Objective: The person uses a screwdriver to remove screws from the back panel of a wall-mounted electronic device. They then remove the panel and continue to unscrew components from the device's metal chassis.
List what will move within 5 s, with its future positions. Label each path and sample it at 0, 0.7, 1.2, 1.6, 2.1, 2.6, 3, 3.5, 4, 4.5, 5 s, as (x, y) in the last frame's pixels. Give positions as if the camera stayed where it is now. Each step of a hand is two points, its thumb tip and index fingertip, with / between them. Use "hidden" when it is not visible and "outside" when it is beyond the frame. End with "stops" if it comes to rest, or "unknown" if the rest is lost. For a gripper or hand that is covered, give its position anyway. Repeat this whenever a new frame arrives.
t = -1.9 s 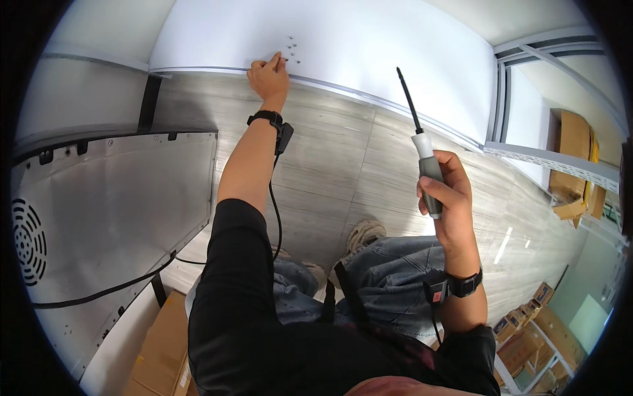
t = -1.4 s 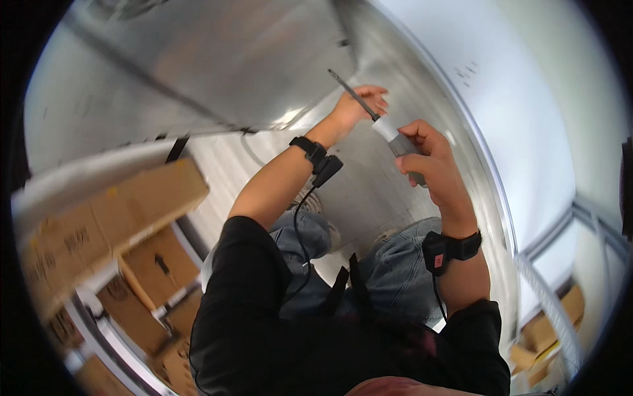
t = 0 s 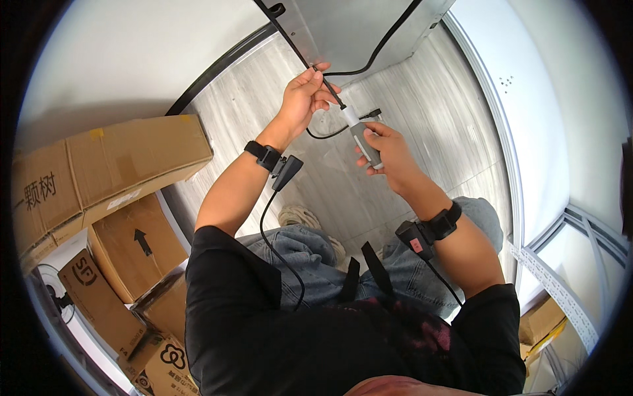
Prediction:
left hand: (317, 72)/(331, 68) (321, 70)/(330, 67) (318, 68)/(328, 65) (319, 67)/(328, 65) (321, 68)/(328, 65) (320, 69)/(328, 65) (315, 69)/(326, 65) (308, 64)/(325, 64) stops
right hand: (366, 131)/(358, 131) (357, 130)/(361, 126) (352, 141)/(355, 130) (351, 146)/(355, 135) (348, 150)/(353, 134) (351, 154)/(354, 132) (353, 149)/(353, 133) (349, 147)/(356, 131) (352, 140)/(362, 121) (352, 145)/(359, 117) (351, 147)/(361, 114)

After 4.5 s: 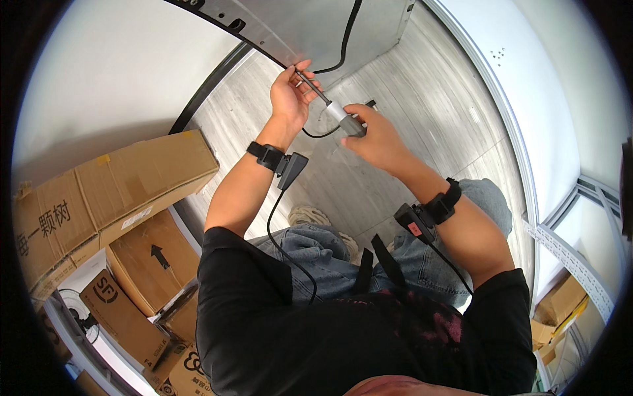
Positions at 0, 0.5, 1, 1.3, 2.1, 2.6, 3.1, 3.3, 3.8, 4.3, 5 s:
gray-handled screwdriver: (339, 115) (336, 115) (339, 114) (340, 113) (337, 117) (342, 115) (354, 122) (383, 127) (502, 131) (555, 124) (473, 94)
left hand: (291, 69)/(309, 61) (289, 70)/(308, 61) (292, 69)/(310, 63) (291, 70)/(310, 63) (289, 73)/(310, 62) (291, 69)/(312, 61) (303, 72)/(318, 67) (327, 72)/(340, 69) (458, 53)/(460, 55) (481, 63)/(477, 58) (417, 80)/(422, 77)
right hand: (344, 139)/(348, 110) (344, 142)/(350, 107) (346, 138)/(352, 112) (349, 141)/(355, 112) (339, 145)/(347, 127) (343, 145)/(354, 124) (360, 144)/(371, 128) (394, 152)/(401, 137) (508, 146)/(501, 143) (558, 140)/(547, 130) (488, 112)/(477, 112)

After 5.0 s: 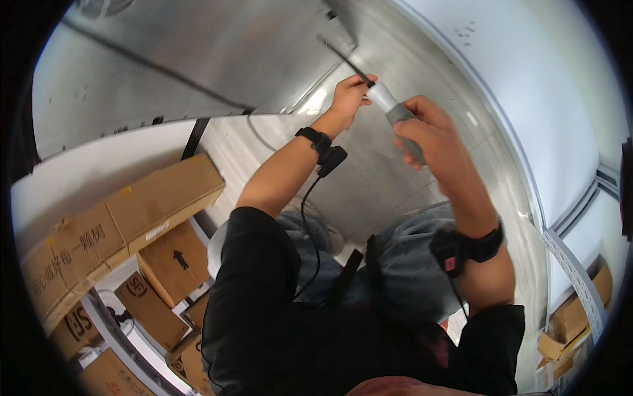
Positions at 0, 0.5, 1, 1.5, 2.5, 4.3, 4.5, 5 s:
gray-handled screwdriver: (386, 102) (305, 137) (300, 144) stops
left hand: (370, 86)/(377, 81) (288, 116)/(299, 107) (273, 116)/(283, 109) (273, 116)/(282, 108) (275, 115)/(281, 108) (279, 113)/(282, 112) stops
right hand: (403, 122)/(401, 121) (311, 146)/(320, 142) (310, 151)/(312, 148) (315, 149)/(311, 150) (308, 161)/(313, 146) (306, 160)/(310, 150) (308, 156)/(314, 144) (309, 156)/(313, 145)

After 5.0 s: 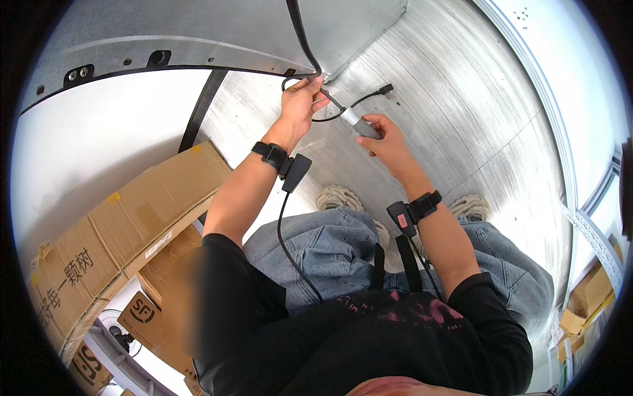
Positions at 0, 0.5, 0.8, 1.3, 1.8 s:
gray-handled screwdriver: (352, 118) (353, 119) (359, 122) (429, 98) (500, 126)
left hand: (320, 80)/(322, 80) (310, 78)/(318, 77) (313, 81)/(325, 80) (391, 34)/(408, 40) (505, 17)/(504, 17)
right hand: (360, 134)/(362, 120) (365, 133)/(362, 122) (370, 136)/(367, 124) (440, 112)/(434, 100) (502, 141)/(501, 130)

